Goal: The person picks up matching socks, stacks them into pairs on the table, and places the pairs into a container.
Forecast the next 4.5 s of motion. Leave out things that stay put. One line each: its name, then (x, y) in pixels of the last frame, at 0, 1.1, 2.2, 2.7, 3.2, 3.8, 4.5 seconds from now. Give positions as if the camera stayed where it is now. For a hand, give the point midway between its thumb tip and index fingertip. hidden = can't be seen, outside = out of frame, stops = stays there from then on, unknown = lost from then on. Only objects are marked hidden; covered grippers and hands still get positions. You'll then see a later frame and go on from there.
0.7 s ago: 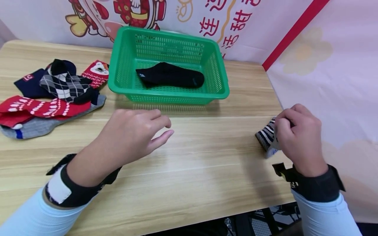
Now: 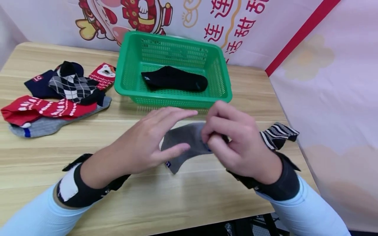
gray sock with blue logo: (186, 141) (185, 143) (178, 138) (176, 138) (178, 138) (175, 140) (168, 137)
gray sock with blue logo: (50, 125) (50, 125) (50, 125) (50, 125) (50, 125) (50, 125) (41, 126)
left hand: (190, 132) (189, 151) (165, 135) (159, 129) (163, 143) (159, 144) (105, 105)
right hand: (208, 135) (194, 123) (201, 129) (202, 129) (193, 139) (185, 138) (156, 131)

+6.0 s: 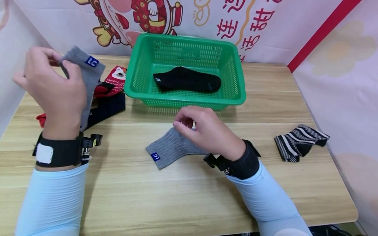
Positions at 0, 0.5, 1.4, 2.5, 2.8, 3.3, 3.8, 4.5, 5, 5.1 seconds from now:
gray sock with blue logo: (87, 80) (116, 83) (174, 110) (188, 131) (186, 137) (182, 139) (181, 140) stops
left hand: (64, 59) (82, 60) (154, 90) (167, 130) (160, 140) (157, 144) (155, 146) (158, 159) stops
right hand: (173, 125) (171, 116) (160, 122) (203, 124) (208, 125) (202, 125) (200, 132) (199, 143) (202, 144) (202, 145)

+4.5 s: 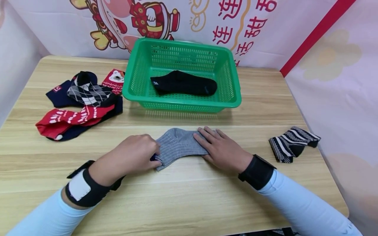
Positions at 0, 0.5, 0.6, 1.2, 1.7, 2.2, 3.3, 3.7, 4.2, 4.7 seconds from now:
gray sock with blue logo: (180, 144) (181, 143) (181, 144) (180, 142) (184, 143) (184, 142) (186, 142) (184, 142) (184, 112) (183, 74)
left hand: (156, 161) (155, 161) (156, 160) (170, 162) (168, 162) (166, 160) (160, 153) (154, 148) (144, 122) (156, 79)
right hand: (196, 145) (200, 146) (200, 147) (186, 158) (198, 155) (201, 146) (206, 142) (209, 143) (215, 117) (203, 81)

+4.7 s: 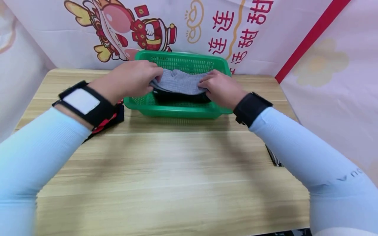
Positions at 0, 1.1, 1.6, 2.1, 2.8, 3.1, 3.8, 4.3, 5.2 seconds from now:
red sock with white dotted bands: (106, 123) (106, 123) (106, 123) (106, 123) (106, 123) (52, 129) (56, 129) (92, 95) (154, 131)
left hand: (154, 87) (158, 90) (158, 93) (161, 90) (127, 98) (107, 117) (101, 106) (83, 82) (145, 115)
right hand: (199, 89) (203, 96) unknown

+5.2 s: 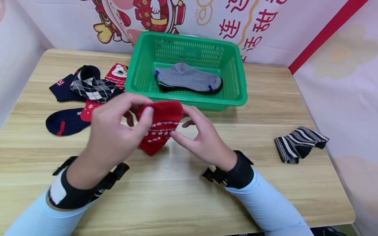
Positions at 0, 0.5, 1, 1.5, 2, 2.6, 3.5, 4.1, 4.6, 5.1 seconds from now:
red sock with white dotted bands: (158, 125) (173, 131) (187, 136) (194, 132) (180, 152) (181, 159) (179, 145) (182, 143) (180, 142) (179, 142)
left hand: (149, 106) (179, 128) (186, 139) (184, 144) (183, 151) (181, 154) (163, 142) (154, 137) (157, 134) (162, 147)
right hand: (168, 121) (173, 135) (186, 125) (202, 110) (184, 124) (182, 152) (196, 140) (200, 136) (198, 133) (190, 147)

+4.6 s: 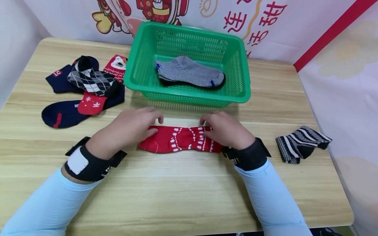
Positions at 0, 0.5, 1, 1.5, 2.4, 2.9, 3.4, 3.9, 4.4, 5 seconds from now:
red bear and snowflake sock: (115, 69) (115, 69) (115, 69) (115, 69) (114, 70) (116, 69) (102, 73) (99, 76) (141, 110) (182, 130)
left hand: (157, 130) (161, 144) (161, 144) (160, 139) (99, 104) (92, 91) (84, 68) (75, 53) (127, 84) (170, 114)
right hand: (198, 130) (190, 144) (190, 144) (189, 143) (189, 142) (189, 141) (189, 140) (189, 138) (174, 125) (177, 127)

